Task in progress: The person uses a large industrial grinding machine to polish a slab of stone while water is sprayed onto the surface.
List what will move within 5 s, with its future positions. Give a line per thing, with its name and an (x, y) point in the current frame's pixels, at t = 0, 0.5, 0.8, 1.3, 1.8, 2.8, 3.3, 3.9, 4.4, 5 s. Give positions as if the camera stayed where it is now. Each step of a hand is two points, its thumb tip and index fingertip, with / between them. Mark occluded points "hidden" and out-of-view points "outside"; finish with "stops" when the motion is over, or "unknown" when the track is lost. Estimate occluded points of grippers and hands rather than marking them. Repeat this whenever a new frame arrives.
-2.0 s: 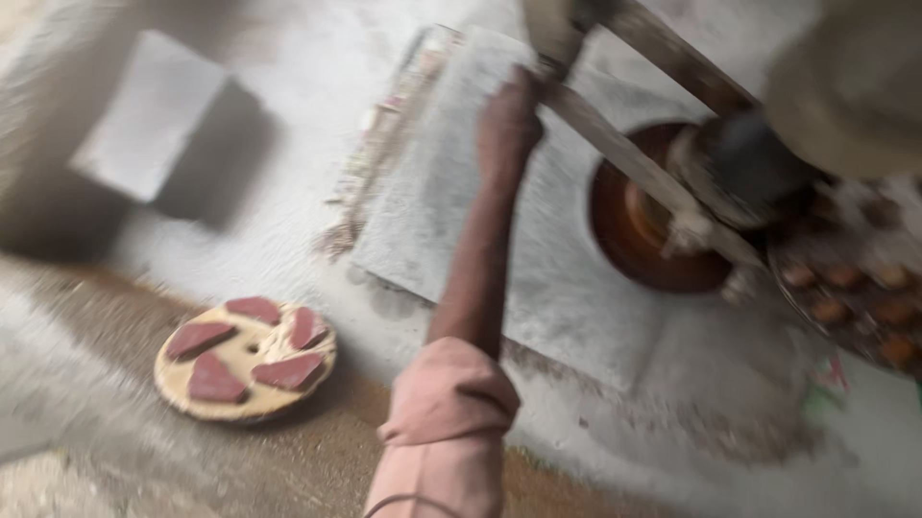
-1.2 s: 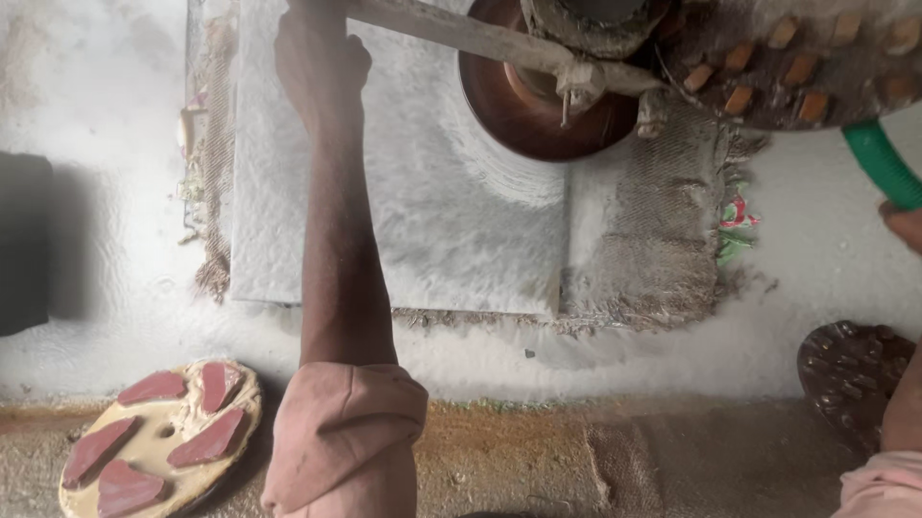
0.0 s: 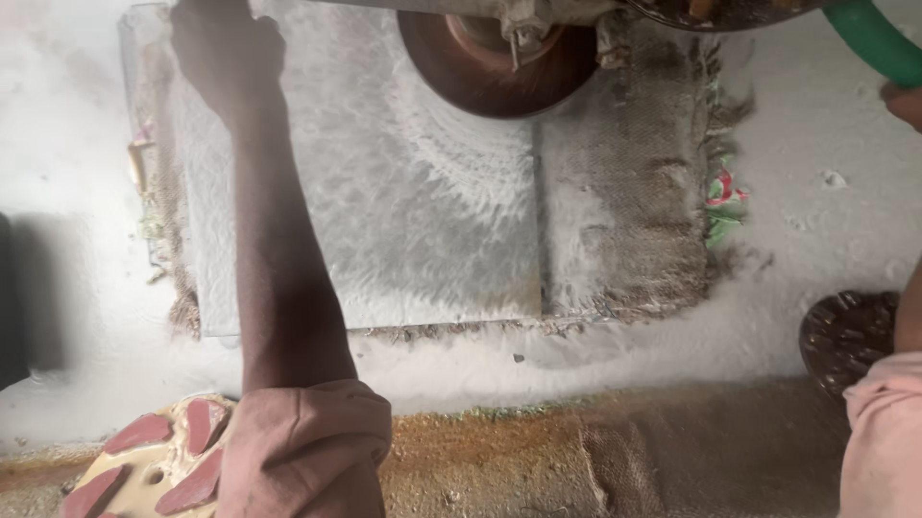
stone grinding machine: (511, 32) (513, 24) (510, 22) (515, 24) (518, 16) (548, 11) outside outside outside (453, 2)
green ribbed hose loop: (876, 40) (873, 56) (860, 70) (873, 35) (873, 43) (843, 191) (854, 175) (862, 99) (798, 119) (736, 208)
left hand: (238, 29)/(229, 24) (265, 41)/(222, 22) (268, 44)/(224, 23) (253, 25)/(223, 2) (268, 31)/(222, 8) (273, 54)/(250, 37) (275, 45)/(256, 32) (260, 31)/outside outside outside
right hand: (865, 94)/(885, 98) (871, 100)/(889, 107) (866, 103)/(884, 112) (856, 93)/(876, 99) (853, 93)/(875, 99) (861, 239)/(890, 248) (863, 208)/(886, 218) (860, 136)/(882, 151) (811, 165)/(839, 167) (730, 248)/(760, 262)

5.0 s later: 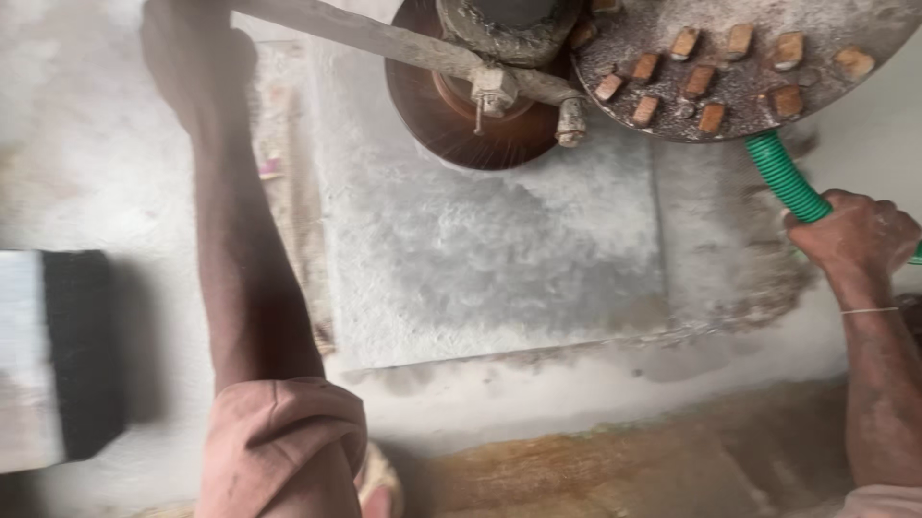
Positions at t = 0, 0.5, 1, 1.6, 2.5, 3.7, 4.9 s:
stone grinding machine: (497, 36) (443, 35) (427, 49) (412, 86) (438, 132) (455, 144) (490, 97)
green ribbed hose loop: (785, 178) (712, 212) (690, 223) (663, 264) (654, 350) outside (757, 349)
left hand: (200, 31)/(207, 21) (128, 12)/outside outside (102, 17)/outside (202, 10)/(195, 10) (235, 38)/(221, 32) (250, 55)/(238, 46)
right hand: (785, 217)/(818, 227) (712, 251)/(738, 260) (691, 254)/(715, 264) (661, 300)/(685, 311) (642, 381)/(669, 394) (644, 433)/(666, 435) (766, 390)/(791, 412)

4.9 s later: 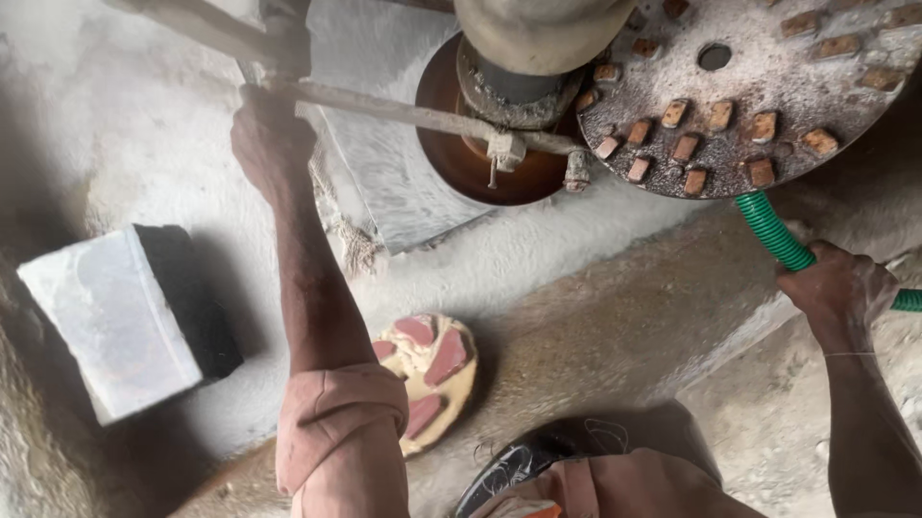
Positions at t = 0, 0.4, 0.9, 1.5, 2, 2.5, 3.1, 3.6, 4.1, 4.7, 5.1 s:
stone grinding machine: (516, 83) (507, 72) (495, 87) (496, 78) (507, 73) (521, 86) (533, 86) (539, 83) (533, 66) (479, 26) outside
green ribbed hose loop: (778, 237) (782, 197) (804, 96) (818, 67) (831, 99) (822, 151) (817, 182) (828, 179) (823, 152) outside outside
left hand: (289, 116)/(276, 112) (280, 120)/(262, 112) (278, 145)/(260, 127) (277, 132)/(259, 124) (297, 139)/(283, 139) (311, 135)/(295, 142) (327, 144)/(314, 139) (333, 146)/(316, 133) (320, 130)/(302, 126) (271, 125)/(245, 130) (255, 119)/(233, 123)
right hand: (786, 270)/(807, 284) (794, 231)/(820, 239) (818, 123)/(832, 126) (830, 85)/(839, 90) (849, 117)/(861, 121) (840, 177)/(865, 183) (834, 203)/(863, 204) (844, 201)/(867, 205) (838, 178)/(860, 188) (853, 16)/(876, 15) outside

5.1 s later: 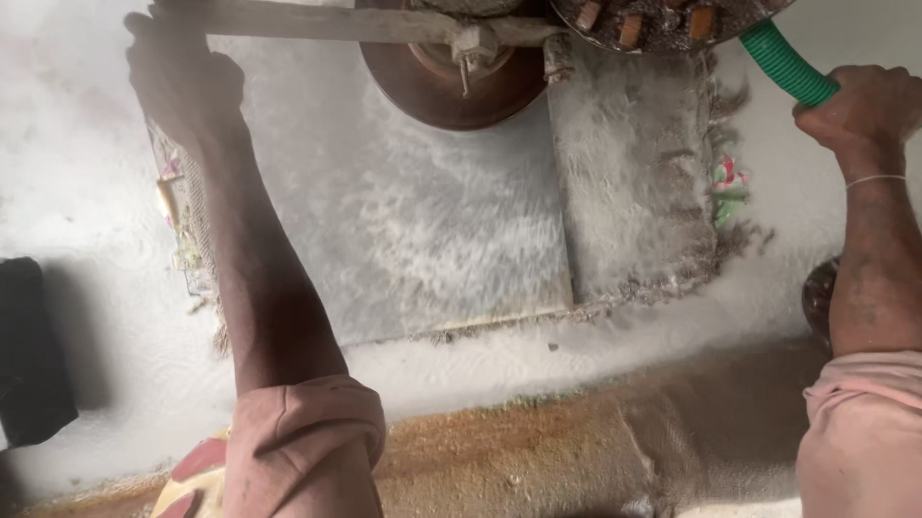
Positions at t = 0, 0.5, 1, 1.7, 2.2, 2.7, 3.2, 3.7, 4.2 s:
stone grinding machine: (464, 32) outside (432, 8) outside (394, 13) (435, 20) (383, 31) stops
green ribbed hose loop: (787, 65) (871, 163) (901, 128) (881, 108) (872, 79) outside outside stops
dark brown studded grinding disc: (821, 299) (821, 299) (821, 299) (821, 299) (821, 299) (821, 299) outside (874, 252) (782, 215)
left hand: (197, 48)/(167, 41) (231, 43)/outside outside outside outside outside (694, 466)/(658, 441) (668, 516)/(634, 496) (568, 515)/(537, 496)
right hand: (816, 114)/(833, 113) (740, 144)/(769, 155) (666, 260)/(670, 244) (630, 312)/(629, 276) (625, 293)/(617, 291) (702, 264)/(698, 227) outside outside (782, 215)/(811, 190)

